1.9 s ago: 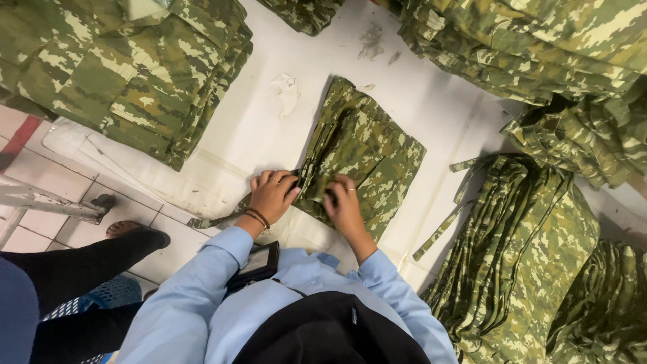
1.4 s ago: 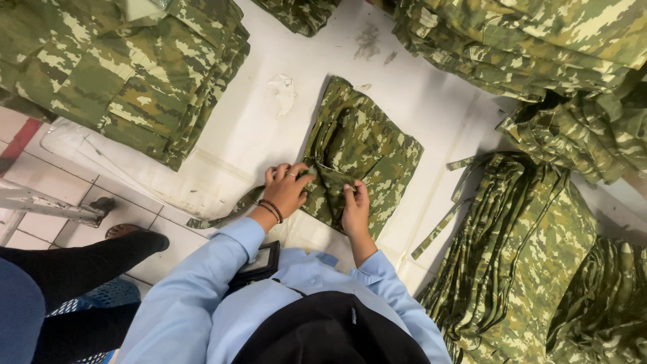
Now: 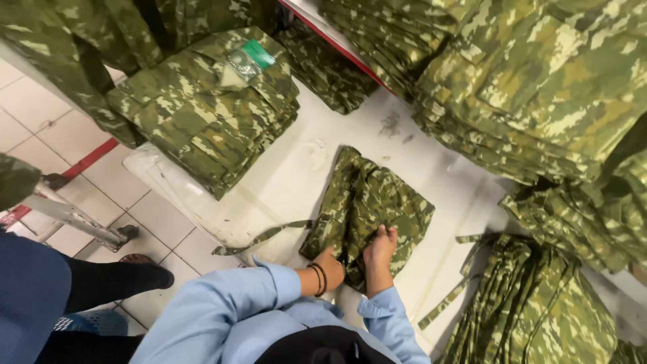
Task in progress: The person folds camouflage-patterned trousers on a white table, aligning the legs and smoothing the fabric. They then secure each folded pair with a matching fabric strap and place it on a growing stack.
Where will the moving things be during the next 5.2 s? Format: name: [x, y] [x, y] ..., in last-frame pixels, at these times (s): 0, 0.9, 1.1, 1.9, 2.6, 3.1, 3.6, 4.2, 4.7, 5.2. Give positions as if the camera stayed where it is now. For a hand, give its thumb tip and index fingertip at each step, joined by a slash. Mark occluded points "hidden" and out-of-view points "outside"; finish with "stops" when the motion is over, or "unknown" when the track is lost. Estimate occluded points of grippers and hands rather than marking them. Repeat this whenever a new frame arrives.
left hand: [330, 276]/[323, 280] [298, 257]/[295, 234] [278, 241]/[278, 235] [317, 258]/[320, 240] [306, 252]/[299, 255] [311, 258]/[304, 257] [294, 235]/[289, 233] [278, 258]/[273, 249] [307, 242]/[300, 239] [320, 234]/[318, 234]
right hand: [381, 224]/[385, 225] [361, 223]/[374, 222] [342, 225]/[353, 219] [356, 279]/[354, 272] [320, 250]/[320, 240] [311, 257]/[326, 240] [312, 255]/[324, 236] [309, 246]/[317, 232] [316, 242]/[322, 234] [333, 235]/[333, 229]

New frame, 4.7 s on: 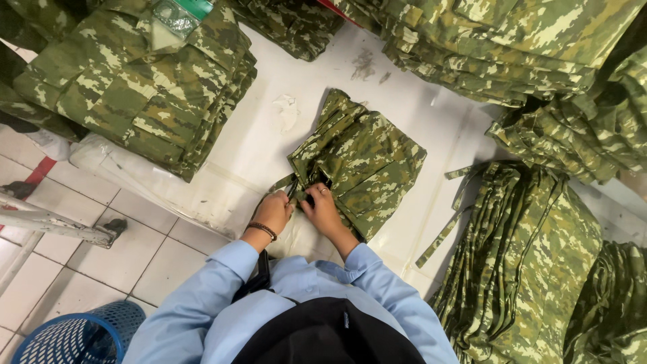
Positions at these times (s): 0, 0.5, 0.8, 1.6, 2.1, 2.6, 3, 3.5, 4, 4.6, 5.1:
camouflage trousers: [360, 162] [361, 162] [362, 162] [363, 159] [365, 158] [368, 156] [370, 155] [376, 151] [375, 147] [374, 155] [374, 143]
left hand: [292, 204]/[285, 202] [303, 194]/[301, 194] [316, 180]/[313, 173] [325, 153]/[323, 150] [324, 143]/[324, 146] [301, 152]/[294, 158] [301, 180]/[297, 178] [264, 193]/[264, 192] [229, 219]/[232, 217] [320, 175]/[319, 174] [290, 192]/[297, 194]
right hand: [301, 203]/[306, 193] [317, 192]/[316, 186] [336, 187]/[329, 184] [353, 190]/[351, 179] [317, 191]/[319, 188] [315, 185]/[319, 185] [330, 179]/[333, 180] [338, 180]/[328, 171] [327, 178]/[324, 169] [327, 181]/[328, 177] [327, 172]/[328, 158]

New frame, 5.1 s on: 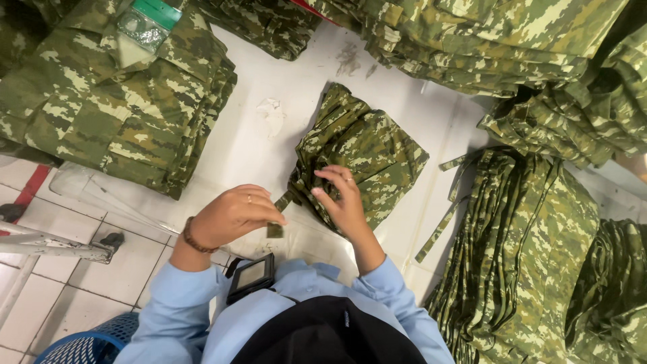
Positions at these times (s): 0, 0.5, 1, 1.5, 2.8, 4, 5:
camouflage trousers: [361, 159] [358, 161] [353, 171] [352, 170] [383, 195] [351, 177] [352, 178]
left hand: [278, 220]/[285, 221] [291, 180]/[283, 187] [311, 134]/[308, 137] [313, 119]/[308, 118] [304, 207]/[293, 184] [277, 180]/[266, 182] [285, 182]/[275, 162]
right hand: [315, 191]/[315, 175] [313, 184]/[313, 177] [306, 211]/[303, 199] [321, 212]/[327, 197] [440, 262]/[446, 239] [420, 272]/[425, 242] [436, 205]/[452, 200]

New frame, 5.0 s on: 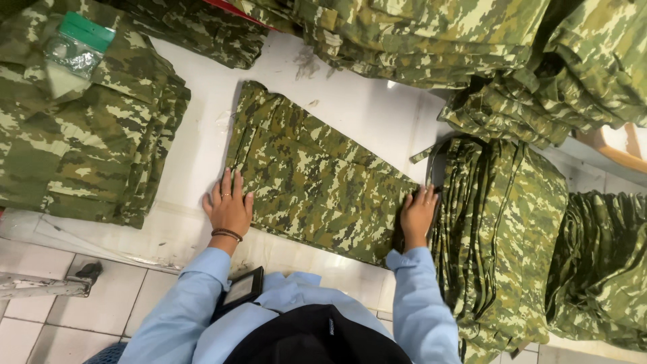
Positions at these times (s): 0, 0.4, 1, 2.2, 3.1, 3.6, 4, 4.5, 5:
camouflage trousers: [318, 180] [323, 179] [297, 161] [294, 162] [306, 190] [295, 138] outside outside outside
left hand: [248, 193]/[235, 173] [236, 197]/[220, 183] [231, 183]/[229, 179] [263, 185]/[232, 174] [273, 201]/[247, 198] [209, 179]/[196, 159] unknown
right hand: [407, 197]/[423, 190] [401, 209]/[406, 204] [298, 181]/[293, 174] [313, 225]/[317, 196] [325, 206]/[350, 197] [317, 194]/[329, 168] outside outside [519, 311]/[527, 320]

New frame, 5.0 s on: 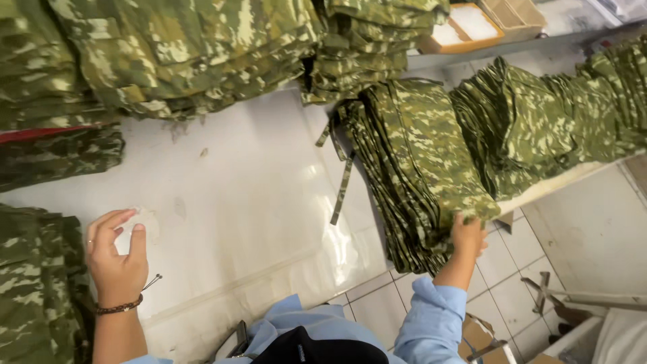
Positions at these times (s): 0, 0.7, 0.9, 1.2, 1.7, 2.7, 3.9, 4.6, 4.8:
camouflage trousers: [430, 157] [494, 159] [485, 139] [282, 227] [274, 236] stops
left hand: [136, 228]/[133, 216] [257, 270]/[259, 261] [283, 288]/[290, 277] [288, 281]/[299, 277] [135, 318]/[155, 301] [250, 296]/[237, 274] [218, 290]/[220, 281] [234, 282]/[235, 277] [228, 275]/[230, 270]
right hand: [458, 212]/[469, 213] [498, 171]/[515, 170] [462, 169]/[470, 139] [328, 171]/[310, 149] [361, 225]/[367, 220] [228, 261]/[235, 239] [235, 311]/[236, 289] [237, 283]/[237, 288] [238, 291]/[235, 296]

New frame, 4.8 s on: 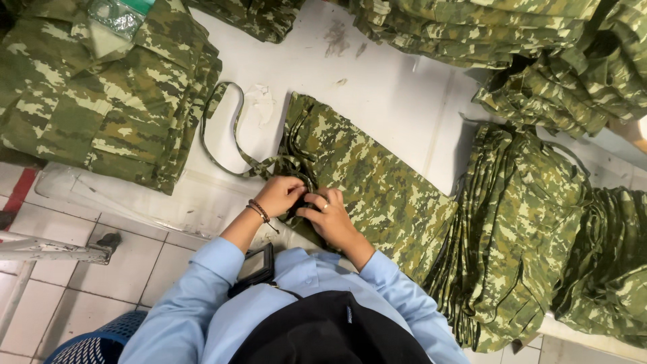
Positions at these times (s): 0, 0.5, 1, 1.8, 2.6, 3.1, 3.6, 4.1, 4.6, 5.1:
camouflage trousers: [362, 187] [361, 185] [359, 185] [348, 187] [349, 180] [341, 176] [347, 180] [349, 179] [343, 181] [346, 174]
left hand: [298, 191]/[301, 188] [300, 203]/[303, 199] [304, 204]/[303, 201] [267, 213]/[258, 194] [263, 211]/[268, 198] [255, 209]/[250, 214] [268, 199]/[262, 192] [270, 204]/[267, 205] [180, 282]/[166, 288] [265, 210]/[256, 211]
right hand: [305, 210]/[301, 212] [307, 193]/[306, 191] [290, 205]/[287, 206] [345, 164]/[338, 156] [234, 140]/[238, 145] [274, 182]/[280, 172] [272, 203]/[266, 188] [271, 220]/[277, 203] [288, 198]/[296, 177] [279, 182]/[280, 168]

